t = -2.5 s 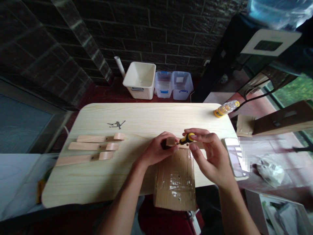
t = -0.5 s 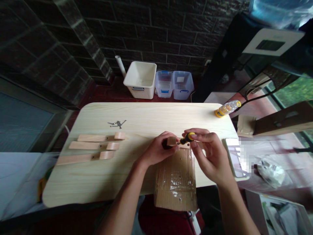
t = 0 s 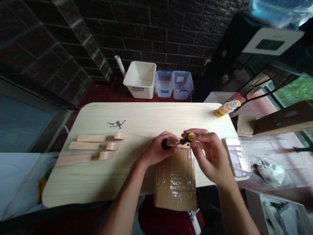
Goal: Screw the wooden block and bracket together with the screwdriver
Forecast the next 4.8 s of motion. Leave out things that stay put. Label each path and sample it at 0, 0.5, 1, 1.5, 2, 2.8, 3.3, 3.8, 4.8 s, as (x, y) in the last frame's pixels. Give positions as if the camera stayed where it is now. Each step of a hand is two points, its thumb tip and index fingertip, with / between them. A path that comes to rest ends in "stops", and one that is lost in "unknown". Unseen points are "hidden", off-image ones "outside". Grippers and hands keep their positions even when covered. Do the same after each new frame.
right hand: (193, 146)/(192, 141) (193, 146)/(192, 141) (193, 145)/(191, 135) (192, 144)/(187, 134) (191, 144)/(188, 135) (191, 145)/(187, 134) (189, 146)/(186, 134) (192, 146)/(192, 138) (191, 146)/(192, 139)

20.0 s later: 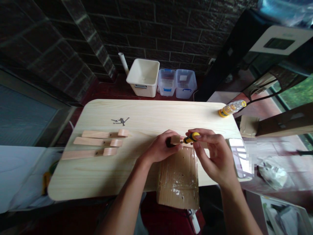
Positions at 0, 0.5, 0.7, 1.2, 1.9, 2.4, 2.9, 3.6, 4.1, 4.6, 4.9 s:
yellow and black screwdriver: (192, 138) (193, 137) (193, 137) (193, 138) (192, 138) (195, 139) (196, 145) (200, 145) stops
right hand: (195, 146)/(196, 140) (196, 146)/(198, 141) (196, 146)/(198, 140) (196, 147)/(197, 141) (195, 148)/(195, 141) (199, 145)/(195, 138) (200, 153)/(193, 145) (206, 152)/(199, 144) stops

